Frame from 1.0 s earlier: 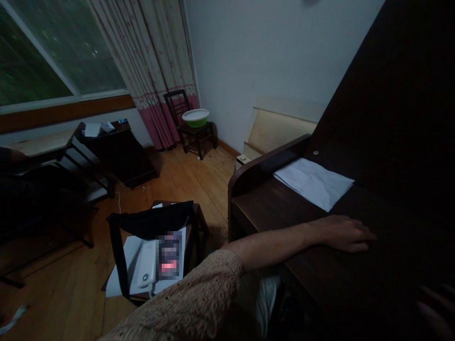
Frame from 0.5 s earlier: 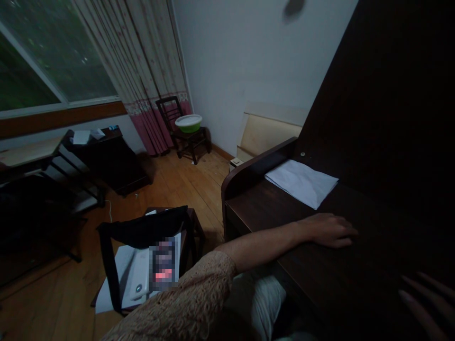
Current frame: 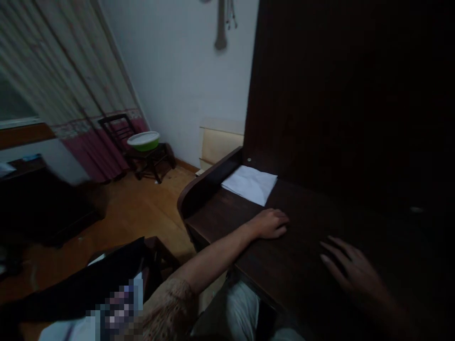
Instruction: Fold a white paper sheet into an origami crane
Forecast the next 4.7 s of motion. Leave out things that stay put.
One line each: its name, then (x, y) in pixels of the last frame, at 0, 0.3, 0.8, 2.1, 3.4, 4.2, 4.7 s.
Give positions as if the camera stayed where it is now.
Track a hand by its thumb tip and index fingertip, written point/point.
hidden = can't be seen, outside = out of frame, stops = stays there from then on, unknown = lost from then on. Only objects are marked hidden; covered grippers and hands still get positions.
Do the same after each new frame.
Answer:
white paper sheet: (251, 184) (251, 184) (251, 184) (251, 184) (251, 184) (249, 176) (319, 206)
right hand: (327, 261)/(319, 247) (332, 254)/(325, 240) (332, 251)/(328, 232) unknown

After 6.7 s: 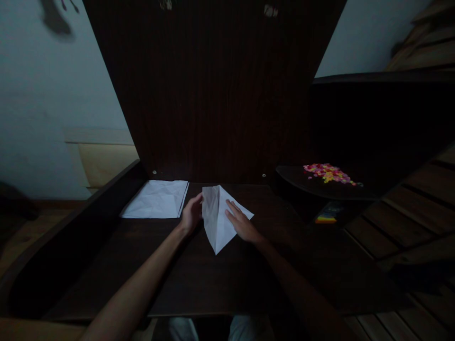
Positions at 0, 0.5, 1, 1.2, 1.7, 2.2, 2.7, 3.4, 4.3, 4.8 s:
white paper sheet: (221, 219) (229, 215) (227, 215) (227, 214) (225, 214) (223, 216) (223, 212) (220, 219) (227, 211) (228, 213)
left hand: (202, 196)/(212, 193) (225, 224)/(228, 212) (225, 228)/(225, 210) (224, 228)/(219, 204) (220, 217)/(213, 198) (214, 214)/(212, 199) (211, 212)/(211, 203) (209, 209)/(211, 207) (224, 217)/(223, 207) (221, 214)/(222, 210)
right hand: (227, 212)/(225, 201) (256, 194)/(246, 192) (237, 213)/(236, 202) (239, 212)/(240, 198) (238, 216)/(235, 204) (235, 217)/(234, 200) (235, 212)/(235, 206) (241, 207)/(235, 203) (230, 213)/(230, 206) (229, 214)/(228, 207)

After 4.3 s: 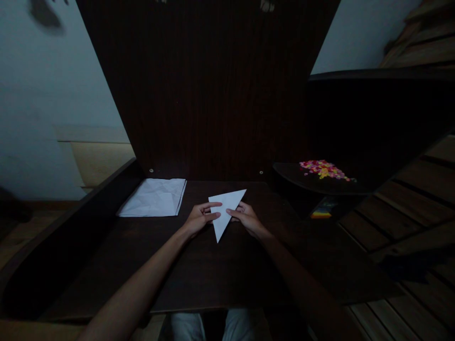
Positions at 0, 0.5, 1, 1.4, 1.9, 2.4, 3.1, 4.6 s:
white paper sheet: (225, 208) (226, 210) (224, 205) (227, 214) (222, 210) (222, 214) (222, 217) (225, 219)
left hand: (222, 214)/(221, 204) (219, 211)/(219, 208) (211, 208)/(217, 202) (209, 205)/(217, 204) (213, 209)/(214, 204) (217, 217)/(223, 210) (221, 225)/(223, 209) (219, 224)/(222, 213)
right hand: (228, 210)/(228, 203) (227, 211)/(226, 204) (230, 207)/(228, 202) (236, 203)/(230, 206) (228, 215)/(227, 203) (227, 221)/(218, 209) (226, 221)/(220, 207) (230, 219)/(222, 215)

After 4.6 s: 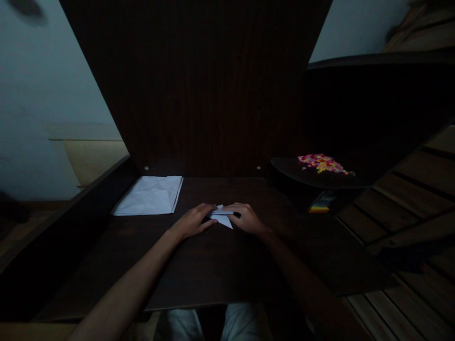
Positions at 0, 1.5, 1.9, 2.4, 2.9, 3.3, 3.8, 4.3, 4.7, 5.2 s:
white paper sheet: (223, 216) (224, 211) (222, 207) (220, 202) (219, 202) (221, 200) (221, 209) stops
left hand: (216, 220)/(219, 210) (219, 220)/(217, 219) (218, 216)/(215, 214) (216, 210)/(215, 206) (211, 201)/(214, 198) (215, 210)/(215, 195) (213, 209)/(211, 200) (216, 210)/(212, 208) (214, 209)/(215, 207) (215, 211)/(212, 199)
right hand: (227, 216)/(219, 211) (227, 208)/(226, 209) (225, 210)/(226, 211) (228, 207)/(228, 203) (229, 205)/(230, 199) (231, 202)/(232, 198) (229, 214)/(226, 202) (230, 212)/(228, 196) (231, 201)/(228, 199) (229, 209)/(230, 199)

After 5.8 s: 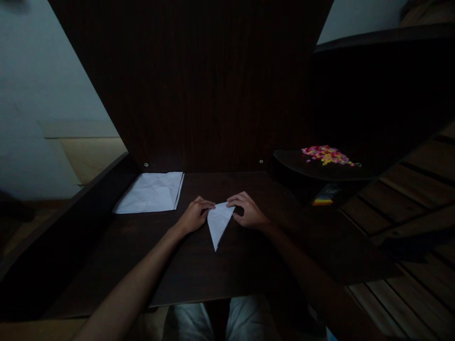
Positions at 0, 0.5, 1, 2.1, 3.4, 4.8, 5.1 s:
white paper sheet: (219, 220) (216, 221) (217, 220) (223, 222) (233, 219) (233, 213) (232, 209)
left hand: (211, 211)/(220, 209) (209, 210)/(218, 207) (207, 212)/(217, 207) (211, 213)/(221, 206) (220, 219)/(227, 199) (227, 228)/(230, 207) (223, 224)/(229, 200)
right hand: (234, 214)/(226, 209) (230, 222)/(224, 215) (231, 222)/(224, 214) (232, 214)/(221, 206) (236, 206)/(232, 200) (237, 204)/(240, 203) (238, 200)/(242, 196)

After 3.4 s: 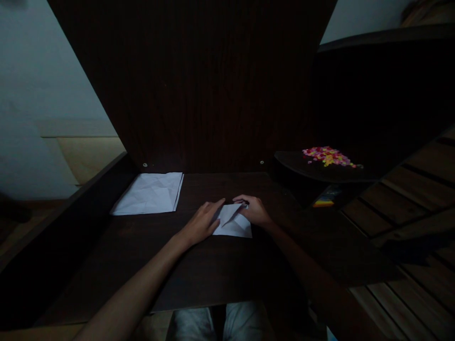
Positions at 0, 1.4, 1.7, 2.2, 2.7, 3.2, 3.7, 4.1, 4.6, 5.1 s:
white paper sheet: (233, 221) (233, 215) (232, 210) (211, 193) (208, 195) (212, 200) (221, 207) stops
left hand: (220, 221)/(227, 201) (227, 230)/(230, 209) (223, 226)/(229, 202) (210, 203)/(215, 198) (209, 197)/(210, 193) (204, 195)/(203, 192) (208, 209)/(206, 194) (215, 214)/(217, 205) (219, 220)/(216, 206) (218, 215)/(219, 207)
right hand: (236, 208)/(232, 202) (237, 206)/(240, 204) (238, 201)/(243, 197) (243, 192)/(237, 198) (228, 215)/(226, 214) (230, 212)/(235, 216) (239, 204)/(238, 200) (232, 217)/(229, 210) (235, 213)/(231, 211) (240, 200)/(237, 202)

